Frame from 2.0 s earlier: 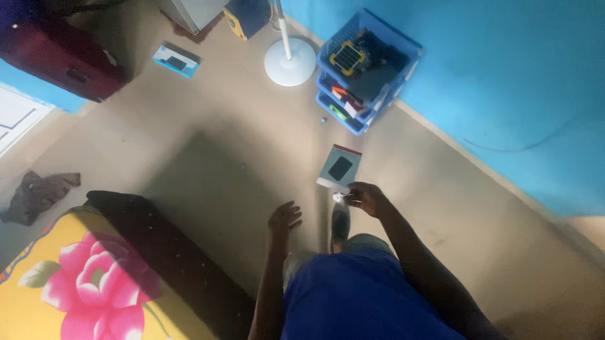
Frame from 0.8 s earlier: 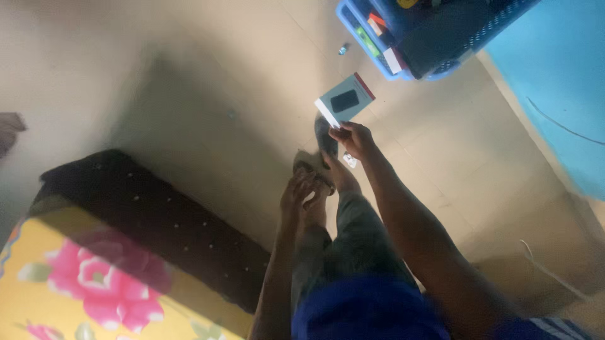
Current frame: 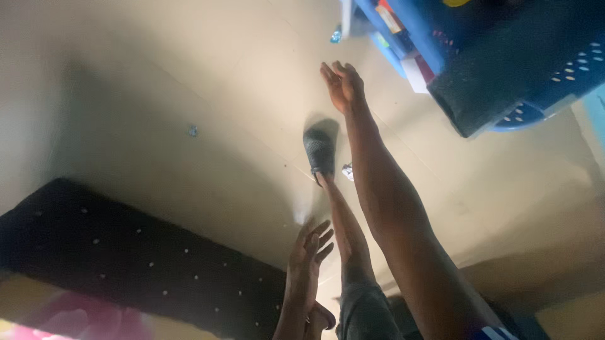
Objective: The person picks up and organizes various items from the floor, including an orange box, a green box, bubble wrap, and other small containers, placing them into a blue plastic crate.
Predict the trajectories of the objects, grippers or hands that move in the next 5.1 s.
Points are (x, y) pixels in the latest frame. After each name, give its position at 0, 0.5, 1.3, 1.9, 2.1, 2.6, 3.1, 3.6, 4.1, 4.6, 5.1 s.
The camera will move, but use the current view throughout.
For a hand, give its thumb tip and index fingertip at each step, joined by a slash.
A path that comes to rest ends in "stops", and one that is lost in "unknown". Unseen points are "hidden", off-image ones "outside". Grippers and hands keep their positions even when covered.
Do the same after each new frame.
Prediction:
left hand: (314, 231)/(313, 215) (280, 259)/(287, 231) outside outside outside outside outside outside outside outside outside
right hand: (338, 60)/(340, 57) (317, 149)/(310, 149) outside outside outside outside outside outside outside outside outside

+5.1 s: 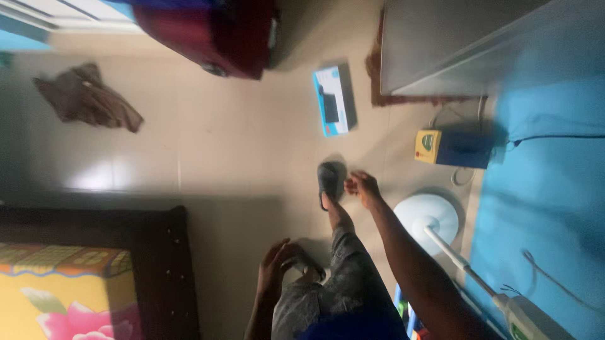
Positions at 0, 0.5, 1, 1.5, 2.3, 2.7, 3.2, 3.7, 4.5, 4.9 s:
blue and white keyboard box: (331, 101) (331, 101) (332, 111) (335, 117) (298, 133) (243, 131) (156, 150) (43, 188) outside (2, 170)
left hand: (282, 248)/(288, 241) (313, 156)/(317, 156) (330, 131)/(316, 127) (330, 147)/(323, 142) (320, 176)/(316, 172) (279, 158)/(283, 160) (203, 178)/(206, 179) (58, 200)/(64, 197) outside (38, 165)/(56, 169)
right hand: (351, 171)/(350, 173) (353, 132)/(355, 132) (344, 125)/(352, 122) (346, 139)/(351, 139) (334, 152)/(335, 148) (282, 141)/(280, 132) (195, 160)/(194, 147) (110, 195)/(91, 176) outside/(10, 132) (0, 132)/(42, 136)

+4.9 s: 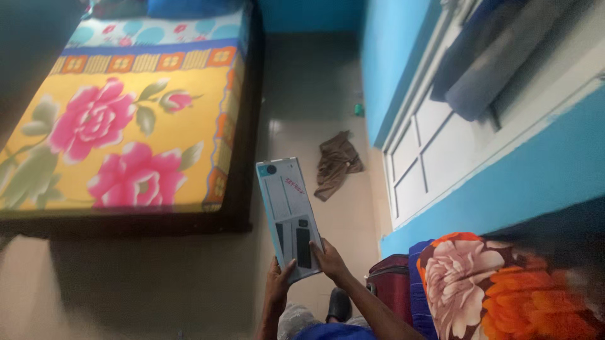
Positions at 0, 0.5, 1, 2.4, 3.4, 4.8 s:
blue and white keyboard box: (289, 218) (250, 251) (215, 310) outside outside outside
left hand: (293, 261)/(289, 252) (264, 295)/(260, 285) outside outside outside outside
right hand: (312, 242)/(311, 245) (278, 266)/(278, 269) (246, 333)/(239, 324) outside outside outside

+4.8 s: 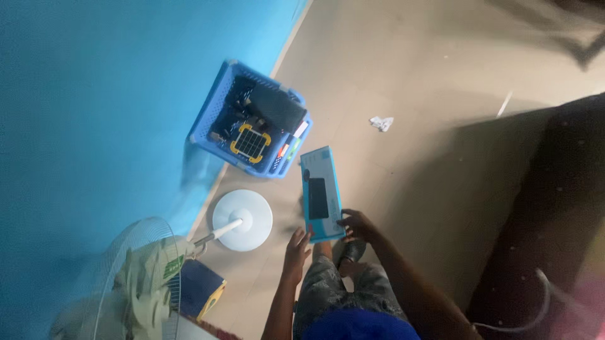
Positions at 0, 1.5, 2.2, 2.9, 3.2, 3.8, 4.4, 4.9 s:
left hand: (307, 230)/(301, 225) (284, 188)/(285, 186) (309, 152)/(319, 153) (459, 69)/(453, 79) (514, 40)/(505, 56) outside outside outside
right hand: (340, 218)/(339, 210) (291, 164)/(285, 164) (337, 148)/(334, 150) (509, 103)/(501, 108) (541, 103)/(533, 107) outside outside outside

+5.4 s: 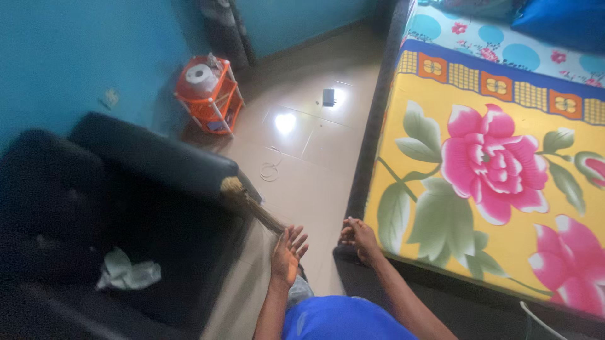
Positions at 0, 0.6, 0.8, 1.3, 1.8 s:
left hand: (284, 233)/(293, 226) (255, 126)/(264, 129) (268, 94)/(276, 98) (304, 60)/(308, 66) (307, 34)/(312, 40)
right hand: (350, 220)/(344, 224) (345, 136)/(333, 142) (349, 107)/(338, 113) (357, 81)/(347, 89) (352, 57)/(344, 65)

